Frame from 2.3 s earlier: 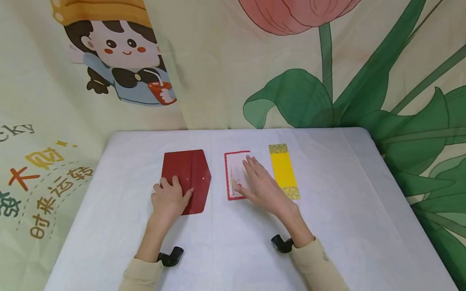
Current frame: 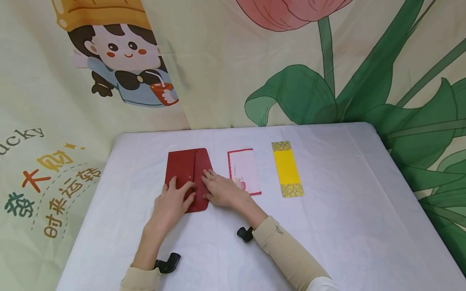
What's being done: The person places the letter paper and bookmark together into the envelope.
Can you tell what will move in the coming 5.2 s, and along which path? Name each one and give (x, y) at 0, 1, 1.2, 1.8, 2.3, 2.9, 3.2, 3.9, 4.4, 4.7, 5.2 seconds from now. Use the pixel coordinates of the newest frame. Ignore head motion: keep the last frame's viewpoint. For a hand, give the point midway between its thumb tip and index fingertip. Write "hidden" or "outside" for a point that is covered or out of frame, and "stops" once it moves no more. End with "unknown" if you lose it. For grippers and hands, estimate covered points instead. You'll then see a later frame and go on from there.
white letter paper with red border: (244, 172) (244, 172) (244, 172) (244, 172) (242, 173) (237, 174) (234, 174) (210, 176) (204, 176) stops
right hand: (192, 186) (206, 180) (221, 177) (235, 174) (238, 174) (237, 171) (234, 171) (211, 175) (204, 174) (201, 174) (200, 174)

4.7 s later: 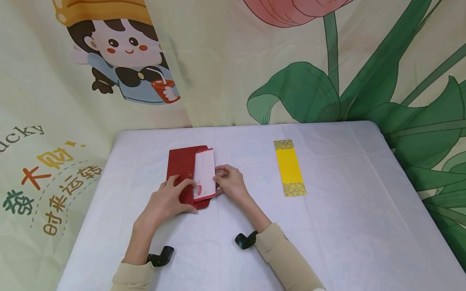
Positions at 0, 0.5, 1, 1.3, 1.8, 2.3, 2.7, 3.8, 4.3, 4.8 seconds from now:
white letter paper with red border: (205, 175) (203, 174) (201, 174) (200, 174) (199, 174) (196, 175) (194, 175) (194, 176) hidden hidden
right hand: (203, 173) (202, 173) (198, 174) (195, 174) (192, 174) (188, 174) (185, 175) (192, 175) (208, 175) (229, 173)

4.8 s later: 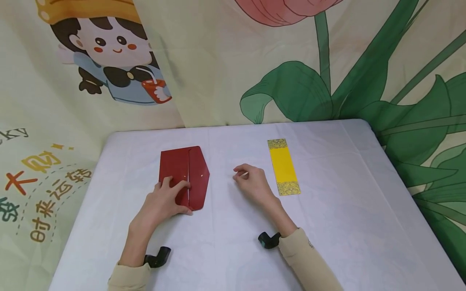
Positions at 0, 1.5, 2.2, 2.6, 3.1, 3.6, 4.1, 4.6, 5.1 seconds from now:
yellow bookmark with patterned ends: (283, 167) (283, 167) (282, 167) (284, 167) (285, 169) (284, 169) (281, 168) (279, 169) (274, 170)
right hand: (223, 173) (273, 165) (272, 166) (275, 167) (281, 167) (281, 166) (279, 165) (276, 166) (271, 166)

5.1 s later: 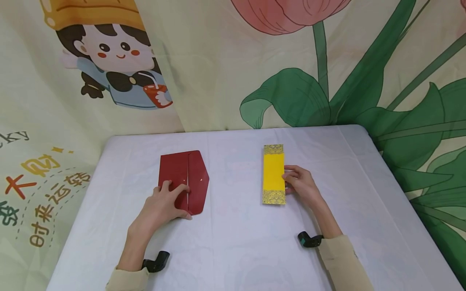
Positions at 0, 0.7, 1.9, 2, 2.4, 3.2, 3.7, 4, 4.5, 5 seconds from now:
yellow bookmark with patterned ends: (274, 174) (264, 174) (254, 174) (253, 174) (249, 174) (241, 175) (235, 175) (232, 176) (226, 177) (222, 177)
right hand: (270, 170) (260, 170) (250, 169) (249, 169) (245, 169) (237, 170) (232, 171) (229, 171) (223, 171) (218, 172)

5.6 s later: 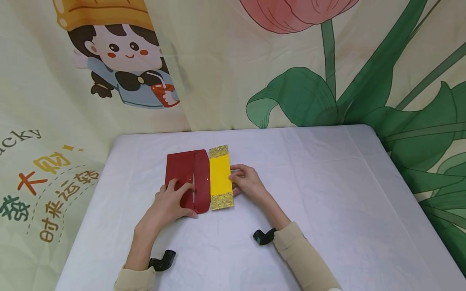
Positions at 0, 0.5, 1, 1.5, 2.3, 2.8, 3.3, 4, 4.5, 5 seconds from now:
yellow bookmark with patterned ends: (221, 176) (215, 178) (210, 179) (206, 179) (202, 179) (201, 180) (200, 181) (198, 181) stops
right hand: (218, 171) (211, 172) (206, 173) (202, 173) (197, 175) (195, 178) (193, 180) (190, 182) (187, 183) (184, 183)

